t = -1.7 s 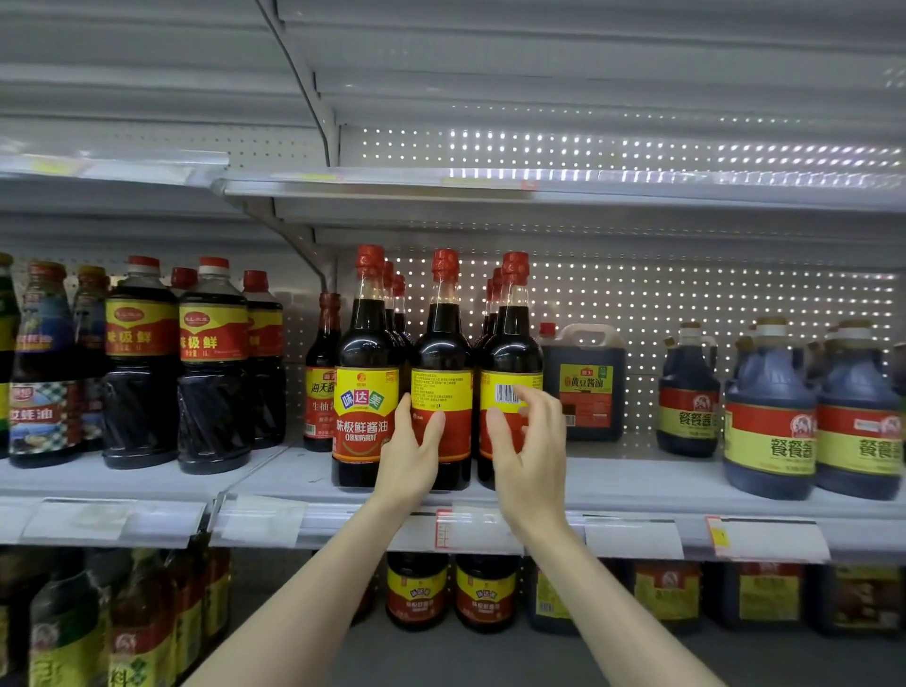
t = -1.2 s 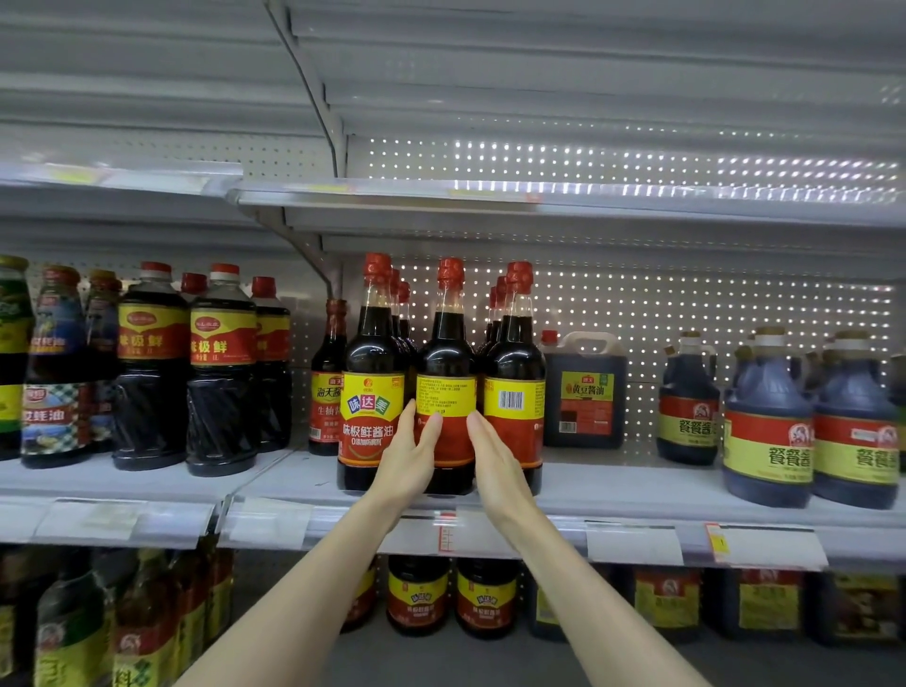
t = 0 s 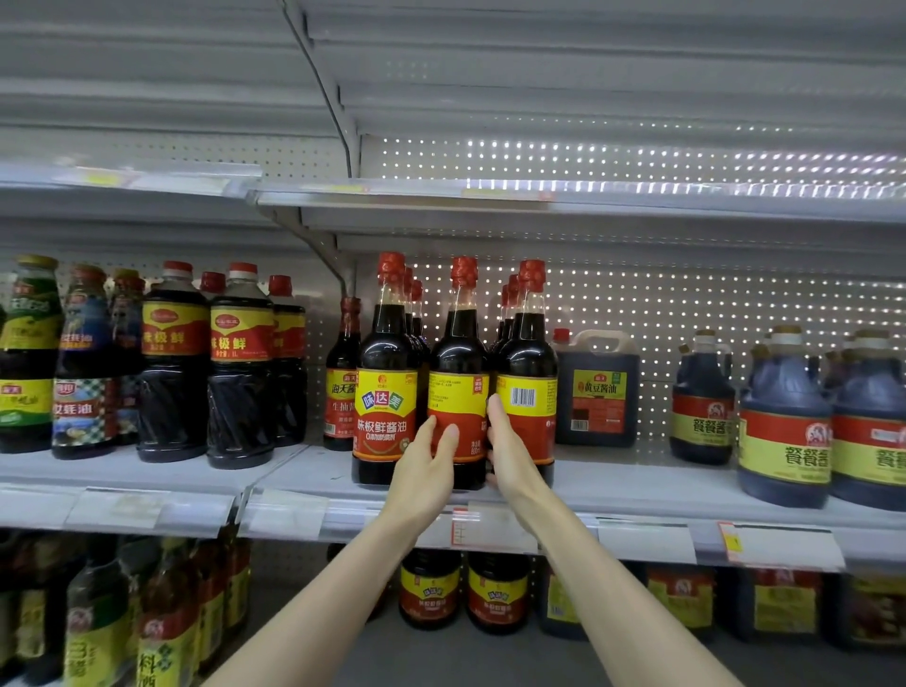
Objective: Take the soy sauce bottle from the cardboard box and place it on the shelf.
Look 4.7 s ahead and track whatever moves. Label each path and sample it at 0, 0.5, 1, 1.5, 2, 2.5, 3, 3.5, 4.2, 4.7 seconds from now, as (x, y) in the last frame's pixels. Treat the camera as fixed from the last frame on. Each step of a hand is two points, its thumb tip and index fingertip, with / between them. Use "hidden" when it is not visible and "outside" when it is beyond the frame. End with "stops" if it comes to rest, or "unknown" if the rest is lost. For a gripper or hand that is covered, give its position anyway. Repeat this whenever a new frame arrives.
left hand: (452, 418)/(433, 405) (452, 418)/(431, 405) (449, 414)/(432, 395) (450, 413)/(433, 393) (449, 420)/(434, 395) (446, 419)/(435, 397) (444, 418)/(436, 398) (500, 424)/(490, 407) (523, 414)/(512, 398) (531, 415)/(521, 396)
right hand: (488, 391)/(477, 392) (487, 394)/(466, 392) (488, 400)/(471, 403) (485, 414)/(480, 402) (484, 421)/(482, 405) (480, 419)/(465, 420) (479, 418)/(462, 419) (566, 426)/(566, 409) (570, 412)/(550, 412) (564, 406)/(539, 402)

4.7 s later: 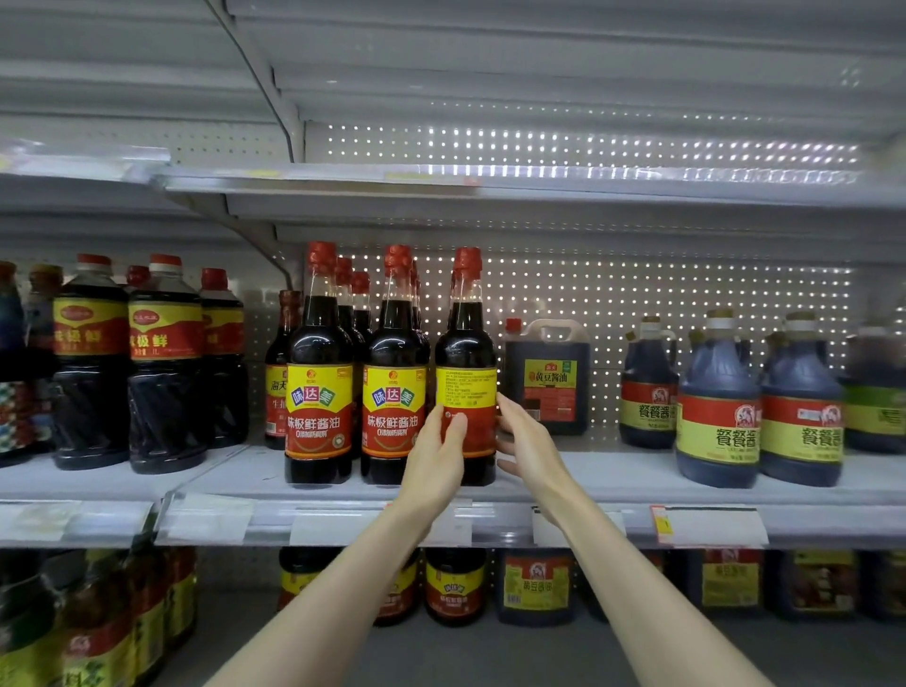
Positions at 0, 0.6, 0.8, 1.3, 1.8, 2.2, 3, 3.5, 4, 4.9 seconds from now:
left hand: (461, 406)/(456, 387) (463, 401)/(451, 387) (468, 412)/(446, 391) (466, 410)/(449, 389) (462, 407)/(438, 387) (465, 418)/(444, 393) (458, 413)/(441, 393) (453, 415)/(437, 397) (450, 417)/(434, 398) (455, 455)/(441, 425)
right hand: (498, 396)/(475, 393) (509, 400)/(486, 397) (506, 388)/(483, 388) (508, 404)/(497, 397) (499, 408)/(486, 396) (491, 403)/(482, 388) (495, 405)/(487, 388) (494, 405)/(489, 389) (491, 407)/(489, 391) (507, 439)/(514, 418)

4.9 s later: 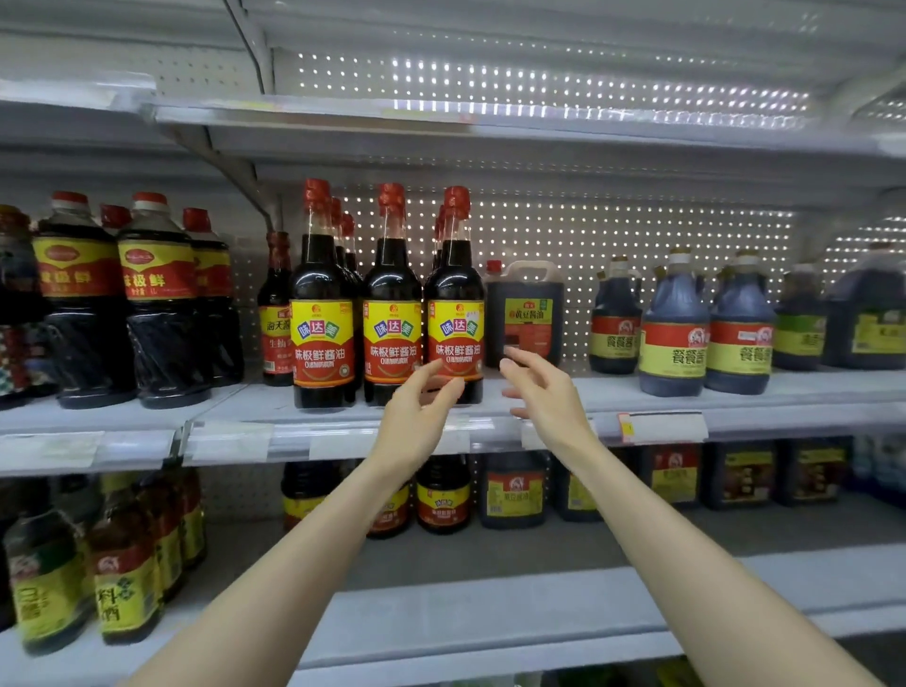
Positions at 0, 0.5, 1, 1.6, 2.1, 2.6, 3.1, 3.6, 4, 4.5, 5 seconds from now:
small slim soy sauce bottle with brown cap: hidden hidden outside outside outside outside outside (680, 593) (555, 459) (247, 356) (171, 292)
left hand: (459, 372)/(443, 350) (512, 545)/(490, 513) outside outside outside outside outside (739, 653)/(634, 550) (582, 500)/(531, 431) (303, 399)/(286, 345) (194, 346)/(179, 299)
right hand: (503, 358)/(506, 342) (555, 521)/(552, 508) outside outside outside outside outside (638, 467)/(671, 491) (541, 331)/(547, 336) (231, 287)/(226, 293) (144, 235)/(160, 245)

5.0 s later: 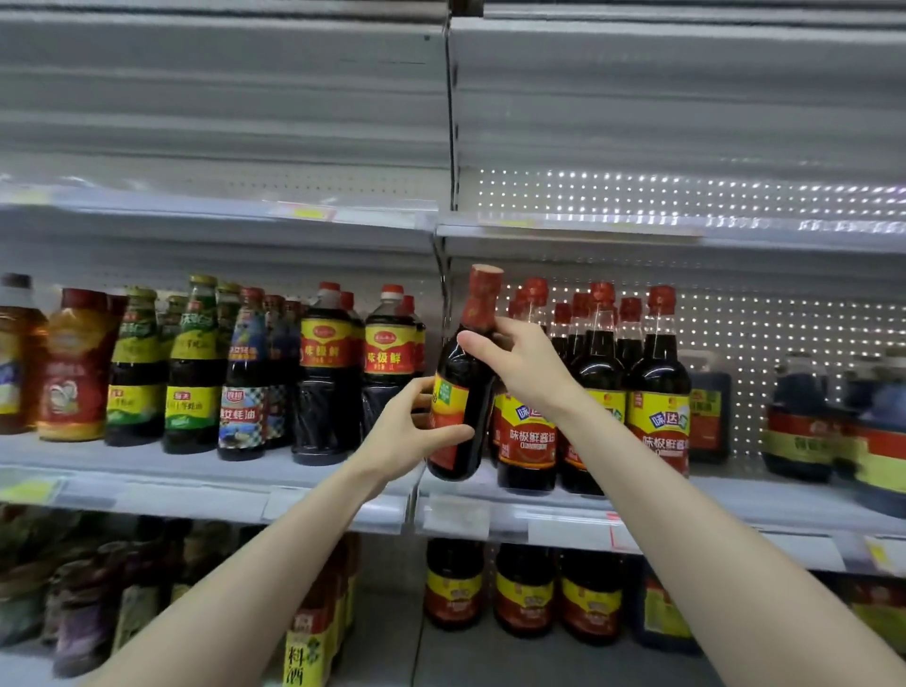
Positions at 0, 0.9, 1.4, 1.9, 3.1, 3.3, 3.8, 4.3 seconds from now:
small slim soy sauce bottle with brown cap: (466, 377) (461, 398) (459, 400) (460, 401) stops
left hand: (474, 425)/(457, 381) (460, 425)/(464, 408) (459, 419)/(461, 402) (437, 387)/(460, 402) (448, 401)/(471, 412) (440, 393)/(457, 406) (443, 401)/(463, 407) (449, 408)/(473, 412)
right hand: (459, 330)/(457, 337) (449, 345)/(468, 368) (465, 347)/(475, 358) (463, 412)/(481, 401) (481, 407)/(467, 410) (486, 407)/(470, 410) (488, 411)/(474, 419) (489, 414)/(472, 417)

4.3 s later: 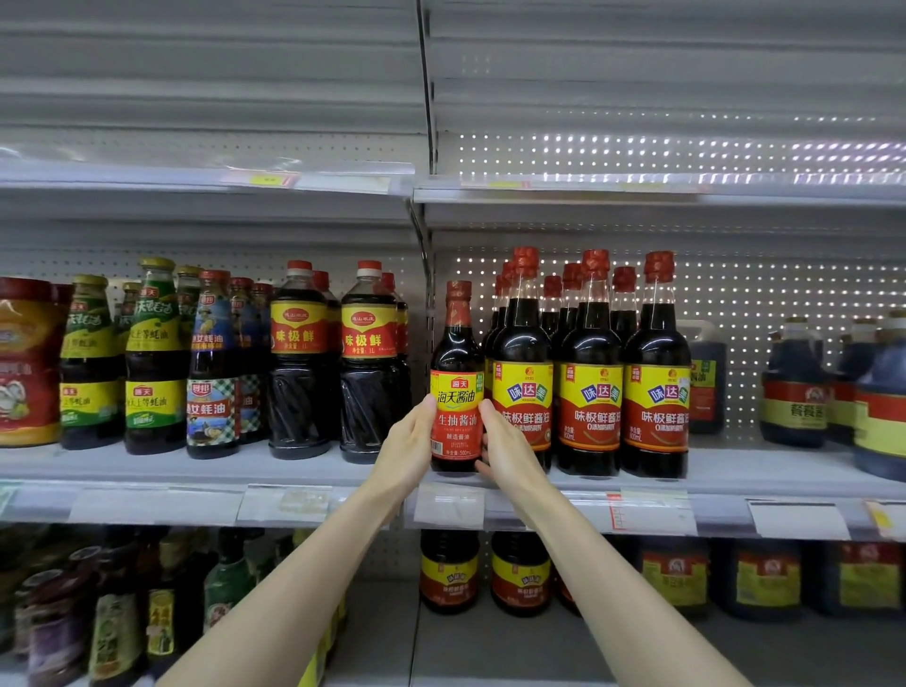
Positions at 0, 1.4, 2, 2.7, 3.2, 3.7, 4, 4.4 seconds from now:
small slim soy sauce bottle with brown cap: (456, 381) (456, 403) stops
left hand: (437, 392)/(463, 395) (549, 465)/(520, 440) outside outside outside outside outside outside
right hand: (480, 397)/(462, 400) (597, 465)/(577, 458) outside outside outside outside outside outside

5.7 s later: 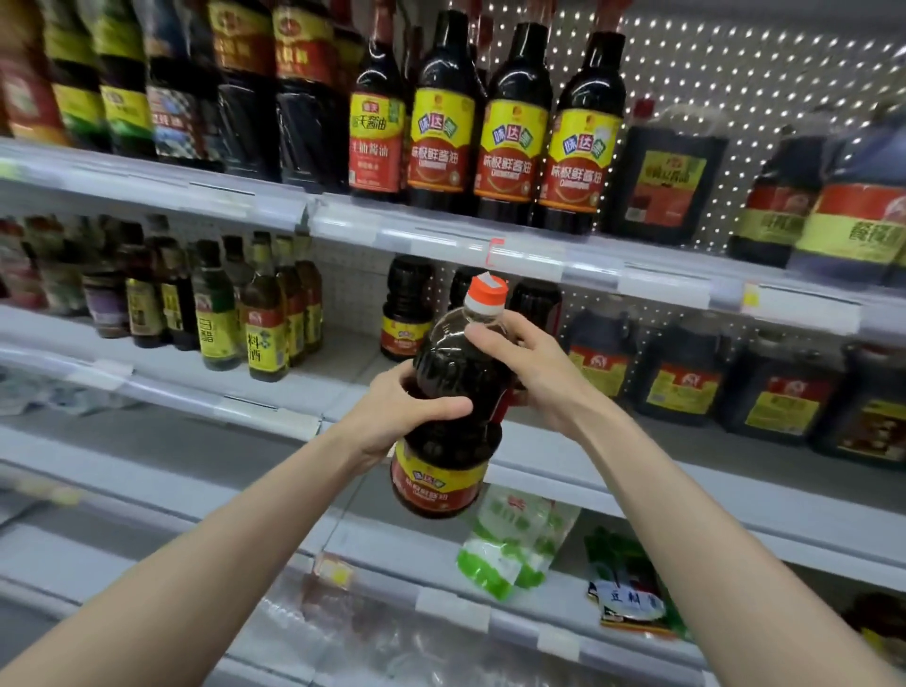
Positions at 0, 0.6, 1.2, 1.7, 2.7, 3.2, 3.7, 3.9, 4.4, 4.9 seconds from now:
large plastic soy sauce bottle with red cap and handle: (456, 399) (356, 333) (368, 328) (377, 331) (391, 319) stops
left hand: (472, 409)/(460, 369) (363, 333)/(374, 318) (375, 325)/(374, 317) (362, 347)/(360, 324) (378, 333)/(374, 314) (374, 357)/(374, 343) stops
right hand: (468, 329)/(462, 310) (362, 285)/(373, 273) (378, 272)/(382, 267) (384, 336)/(408, 329) (404, 323)/(423, 318) (395, 354)/(414, 351) stops

